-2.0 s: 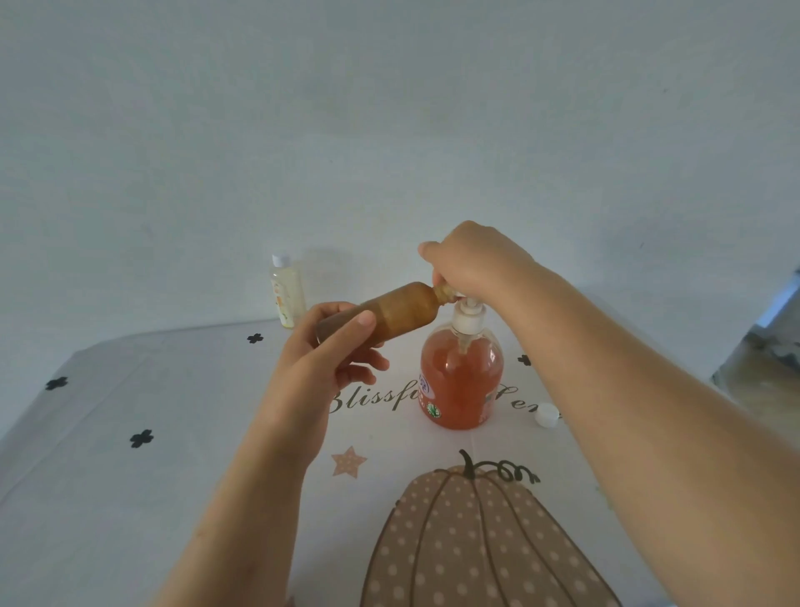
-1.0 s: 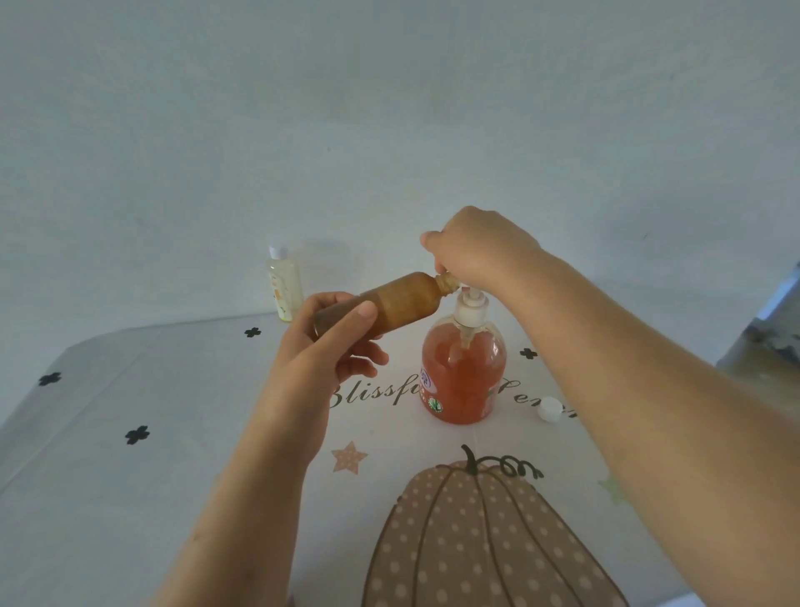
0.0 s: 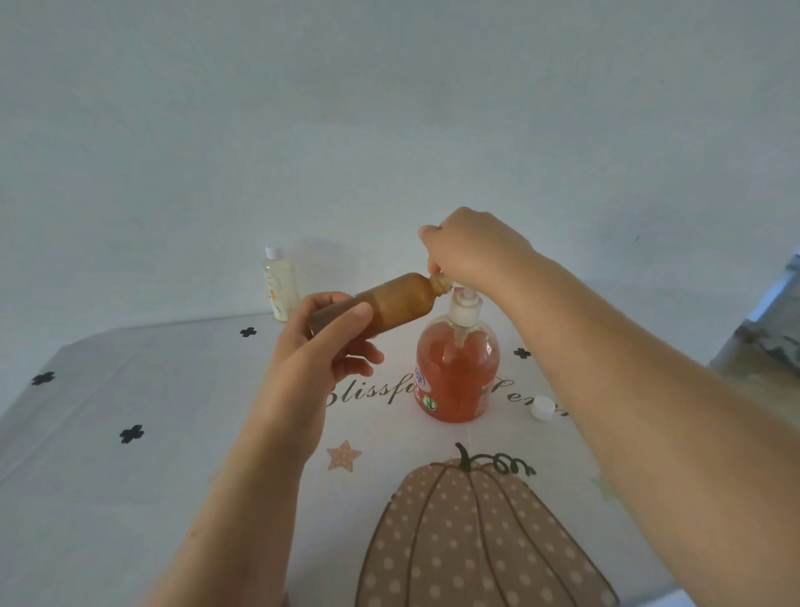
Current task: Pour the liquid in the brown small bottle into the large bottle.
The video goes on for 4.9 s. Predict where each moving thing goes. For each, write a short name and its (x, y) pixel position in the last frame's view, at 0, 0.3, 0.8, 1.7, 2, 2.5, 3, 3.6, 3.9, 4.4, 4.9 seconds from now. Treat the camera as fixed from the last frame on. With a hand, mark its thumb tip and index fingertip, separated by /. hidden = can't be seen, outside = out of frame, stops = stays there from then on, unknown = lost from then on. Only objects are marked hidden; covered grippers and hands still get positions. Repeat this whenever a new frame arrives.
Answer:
right hand: (435, 231)/(432, 265) (431, 240)/(429, 270) (429, 250)/(427, 278) (423, 264)/(422, 279) (427, 260)/(425, 275) (431, 241)/(429, 270) (427, 246)/(428, 278) (428, 236)/(430, 264) (419, 246)/(425, 279) (426, 231)/(431, 261) (421, 245)/(426, 279)

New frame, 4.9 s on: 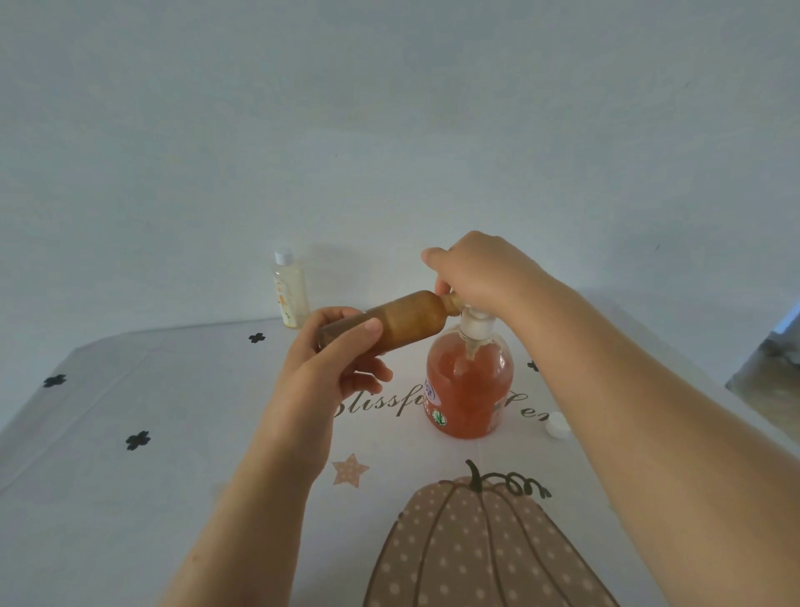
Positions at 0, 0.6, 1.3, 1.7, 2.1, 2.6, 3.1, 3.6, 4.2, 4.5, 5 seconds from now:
right hand: (432, 252)/(437, 287) (433, 250)/(436, 274) (423, 274)/(428, 296) (437, 244)/(442, 274) (441, 243)/(442, 279) (439, 255)/(440, 290) (437, 244)/(442, 280) (437, 255)/(441, 288) (426, 230)/(436, 270) (433, 237)/(442, 273) (442, 258)/(443, 280)

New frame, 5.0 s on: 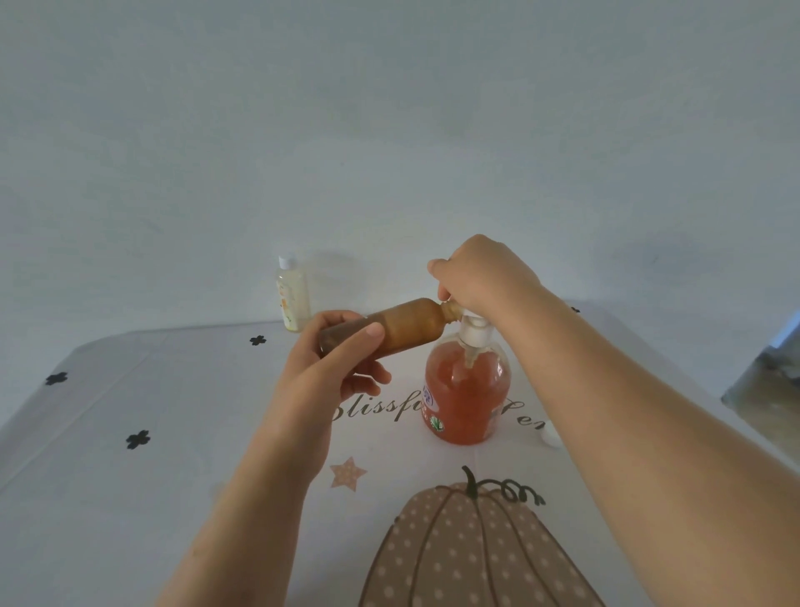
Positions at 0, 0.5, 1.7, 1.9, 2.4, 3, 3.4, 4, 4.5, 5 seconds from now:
right hand: (443, 266)/(443, 288) (441, 254)/(445, 279) (441, 253)/(445, 279) (434, 267)/(440, 293) (440, 253)/(449, 276) (434, 265)/(439, 290) (437, 259)/(441, 283) (439, 247)/(445, 277) stops

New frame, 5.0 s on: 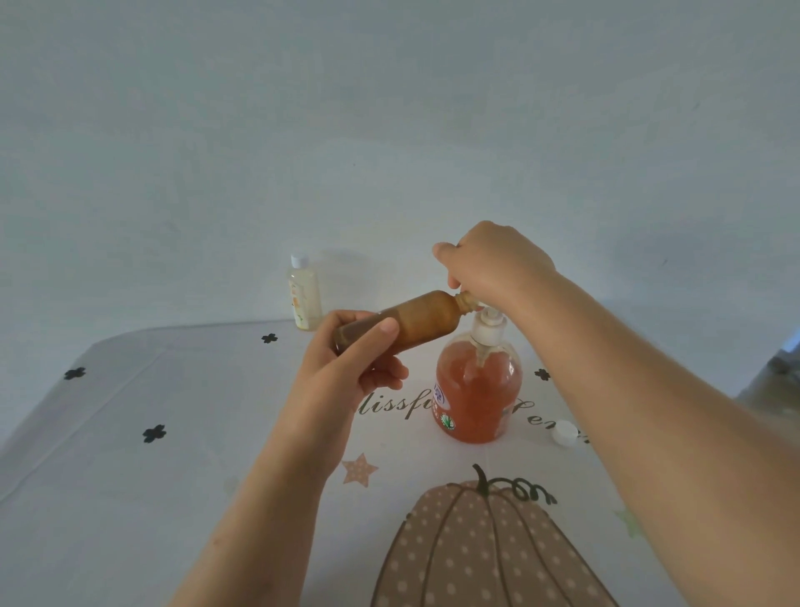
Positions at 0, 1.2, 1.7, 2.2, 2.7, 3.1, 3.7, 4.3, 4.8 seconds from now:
right hand: (447, 244)/(455, 276) (445, 237)/(455, 274) (444, 252)/(451, 286) (449, 237)/(457, 273) (441, 259)/(448, 287) (450, 247)/(454, 274) (441, 260)/(449, 290) (447, 248)/(454, 276) (441, 257)/(448, 285)

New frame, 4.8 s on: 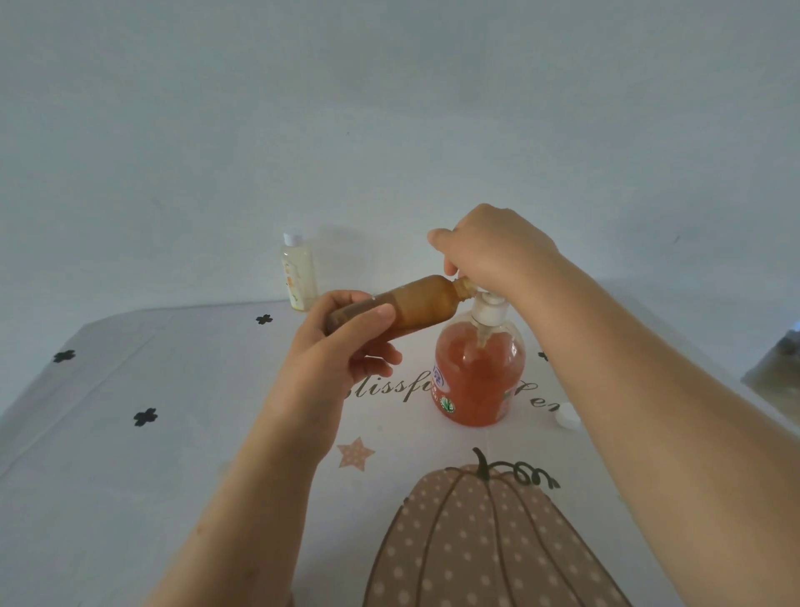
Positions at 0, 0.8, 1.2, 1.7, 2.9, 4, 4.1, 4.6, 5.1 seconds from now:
small brown bottle: (401, 309) (405, 310) (409, 310) (407, 314) (409, 312) (408, 310) (408, 311) (405, 317) (416, 303)
left hand: (388, 316)/(379, 307) (411, 330)/(393, 307) (420, 340)/(400, 304) (420, 343)/(398, 306) (415, 342)/(400, 309) (410, 337)/(400, 306) (409, 338)/(399, 307) (406, 342)/(397, 312) (411, 335)/(399, 304)
right hand: (441, 233)/(449, 263) (447, 215)/(444, 255) (435, 228)/(440, 265) (448, 237)/(448, 272) (443, 241)/(447, 277) (451, 240)/(450, 273) (449, 239)/(454, 278) (446, 247)/(449, 284) (450, 246)/(450, 275)

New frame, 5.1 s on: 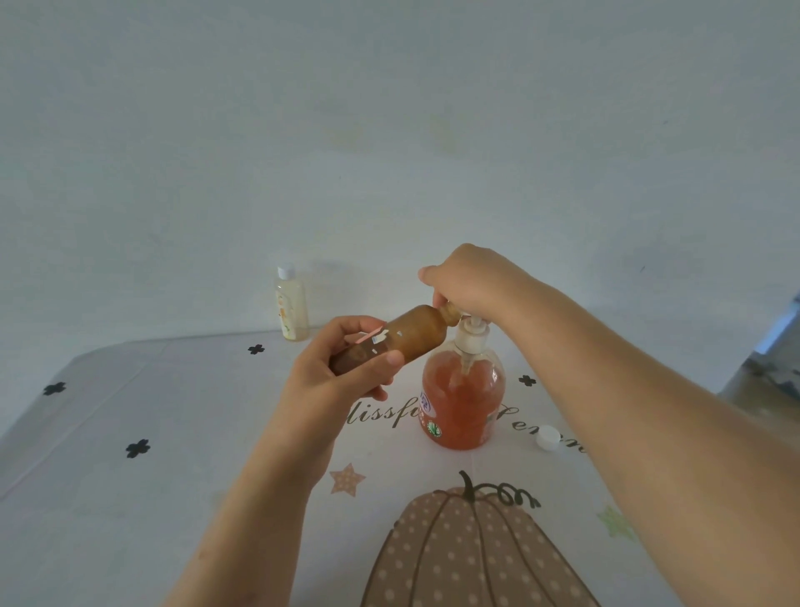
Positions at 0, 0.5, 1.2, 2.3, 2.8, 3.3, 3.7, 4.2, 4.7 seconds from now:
small brown bottle: (404, 333) (395, 346) (390, 338) (394, 343) stops

